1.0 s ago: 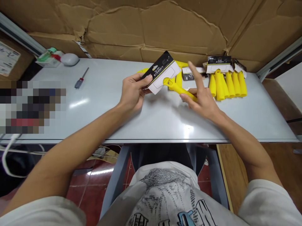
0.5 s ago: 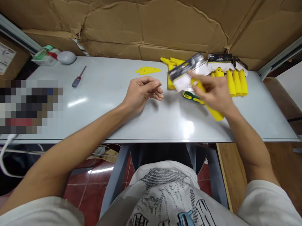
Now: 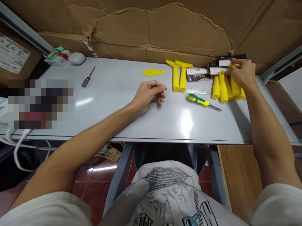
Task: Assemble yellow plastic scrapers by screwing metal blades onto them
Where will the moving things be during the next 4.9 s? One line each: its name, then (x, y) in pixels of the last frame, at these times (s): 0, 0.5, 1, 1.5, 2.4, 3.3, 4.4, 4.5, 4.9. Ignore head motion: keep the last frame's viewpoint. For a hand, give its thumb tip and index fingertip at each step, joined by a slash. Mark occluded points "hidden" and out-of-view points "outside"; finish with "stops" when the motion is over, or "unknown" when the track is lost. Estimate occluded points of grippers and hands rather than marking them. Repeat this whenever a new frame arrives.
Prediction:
yellow scraper with black-and-white card sleeve: (220, 81) (232, 79) (231, 74) stops
yellow T-shaped scraper handle: (183, 75) (183, 75) (183, 75) (183, 75) (199, 45) (154, 95) (158, 92) (165, 100) (162, 99)
metal scraper blade: (198, 92) (198, 92) (198, 92) (198, 92) (198, 92) (194, 92) (198, 73) (199, 71) (188, 84)
left hand: (168, 89)/(165, 91) (158, 83)/(159, 85) (155, 81)/(154, 78) (152, 80)/(151, 77) (151, 75)/(154, 68) (156, 75)/(153, 76) (168, 99)/(170, 91) (169, 101)/(175, 96) (168, 103)/(179, 91)

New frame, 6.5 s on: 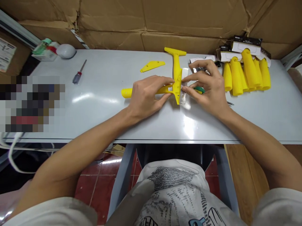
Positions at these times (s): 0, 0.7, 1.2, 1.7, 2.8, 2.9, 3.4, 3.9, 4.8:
yellow T-shaped scraper handle: (160, 90) (159, 94) (160, 97) (160, 99) (164, 87) (163, 88) (163, 88) (164, 92) (117, 62)
metal scraper blade: (184, 86) (184, 93) (183, 103) (184, 104) (187, 84) (188, 77) (189, 82) (191, 89) (140, 45)
flat yellow clamp plate: (152, 65) (152, 65) (151, 65) (157, 46) (193, 77) (192, 78) (187, 83) (184, 88) (134, 47)
left hand: (171, 92)/(174, 85) (168, 97)/(182, 90) (169, 100)/(183, 99) (170, 102)/(183, 101) (166, 88)/(185, 81) (166, 88)/(185, 81) (174, 89)/(183, 82) (183, 91)/(181, 77) (141, 53)/(134, 45)
right hand: (182, 87)/(181, 82) (181, 89)/(188, 71) (162, 68)/(154, 65) (165, 55)/(159, 51) (190, 81)/(195, 86) (189, 81)/(194, 86) (183, 91)/(193, 87) (181, 93)/(191, 86) (157, 82)/(152, 82)

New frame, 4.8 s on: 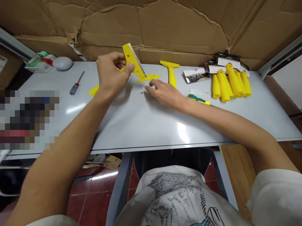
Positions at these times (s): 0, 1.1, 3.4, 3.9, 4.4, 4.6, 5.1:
yellow T-shaped scraper handle: (116, 75) (120, 80) (122, 82) (122, 81) (121, 81) (117, 79) (111, 76)
metal scraper blade: (137, 60) (145, 67) (146, 69) (146, 69) (145, 68) (141, 64) (135, 61)
flat yellow clamp plate: (133, 62) (140, 67) (141, 70) (141, 70) (140, 69) (136, 66) (131, 62)
left hand: (139, 67)/(132, 59) (143, 71)/(137, 64) (145, 72)/(139, 67) (140, 75)/(138, 66) (138, 76)/(137, 66) (135, 74)/(133, 63) (130, 71)/(127, 58)
right hand: (154, 92)/(149, 92) (164, 92)/(157, 98) (161, 98)/(155, 104) (160, 99)/(156, 104) (160, 100)/(156, 106) (161, 99)/(154, 105) (160, 102)/(157, 106)

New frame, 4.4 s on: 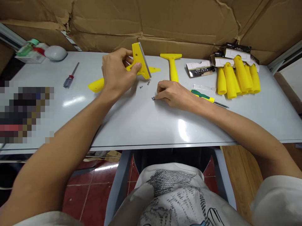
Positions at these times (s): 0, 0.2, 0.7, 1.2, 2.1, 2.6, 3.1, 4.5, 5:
yellow T-shaped scraper handle: (119, 74) (115, 72) (109, 68) (110, 69) (111, 71) (111, 70) (125, 70) hidden (100, 58)
metal scraper blade: (145, 60) (141, 56) (135, 51) (136, 52) (138, 56) (139, 55) (150, 57) hidden (133, 37)
flat yellow clamp plate: (140, 60) (136, 57) (130, 52) (131, 53) (132, 57) (133, 56) (145, 58) hidden (124, 36)
bunch of small screws and nuts: hidden hidden hidden (157, 102) (155, 104) (158, 106) (161, 109) hidden hidden
left hand: (138, 69)/(137, 57) (135, 66)/(132, 53) (129, 63)/(125, 48) (133, 62)/(127, 49) (132, 64)/(129, 52) (137, 63)/(131, 52) (154, 67)/(145, 58) unknown
right hand: (161, 95)/(156, 102) (162, 94)/(154, 101) (161, 97)/(158, 102) (164, 99)/(157, 102) (163, 100)/(158, 106) (156, 103)/(156, 105) (163, 112)/(163, 111) (168, 119)/(164, 115) (175, 112)/(175, 113)

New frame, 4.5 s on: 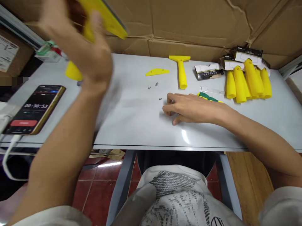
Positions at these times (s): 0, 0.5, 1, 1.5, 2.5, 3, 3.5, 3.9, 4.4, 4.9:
yellow T-shaped scraper handle: hidden (113, 59) (114, 63) (117, 64) (121, 67) (122, 68) (123, 68) (123, 69) (132, 70) (128, 69)
metal scraper blade: hidden (145, 39) (141, 44) (143, 47) (149, 50) (150, 51) (151, 53) (151, 54) (157, 53) (153, 50)
flat yellow clamp plate: hidden (137, 39) (135, 46) (138, 48) (144, 52) (145, 53) (145, 54) (146, 55) (151, 55) (147, 53)
right hand: (175, 121)/(171, 117) (182, 114)/(182, 115) (187, 105)/(184, 108) (172, 109)/(171, 114) (188, 104)/(181, 110) (190, 106)/(185, 110) (183, 103)/(181, 109) (185, 108)/(184, 113) (188, 92)/(188, 95) (182, 102)/(177, 106)

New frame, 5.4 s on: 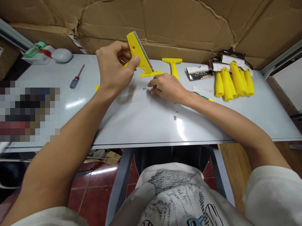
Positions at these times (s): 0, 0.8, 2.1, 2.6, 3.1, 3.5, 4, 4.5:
yellow T-shaped scraper handle: (120, 69) (142, 81) (166, 104) (163, 101) (151, 89) (153, 93) (163, 103) (162, 104)
metal scraper blade: (144, 51) (163, 70) (190, 102) (187, 95) (174, 79) (175, 84) (187, 94) (187, 95)
flat yellow clamp plate: (138, 53) (158, 72) (185, 102) (181, 95) (168, 80) (170, 85) (182, 94) (181, 95)
left hand: (153, 59)/(136, 51) (165, 79)/(156, 70) (187, 108)/(179, 98) (187, 101)/(177, 91) (173, 89)/(165, 76) (177, 93)/(167, 81) (189, 102)/(178, 94) (183, 101)/(178, 93)
right hand: (157, 88)/(152, 92) (179, 101)/(176, 104) (185, 91)/(184, 100) (180, 95)/(180, 95) (180, 109)/(176, 113) (178, 109)/(176, 112) (177, 91)/(177, 92) (181, 92)/(177, 94)

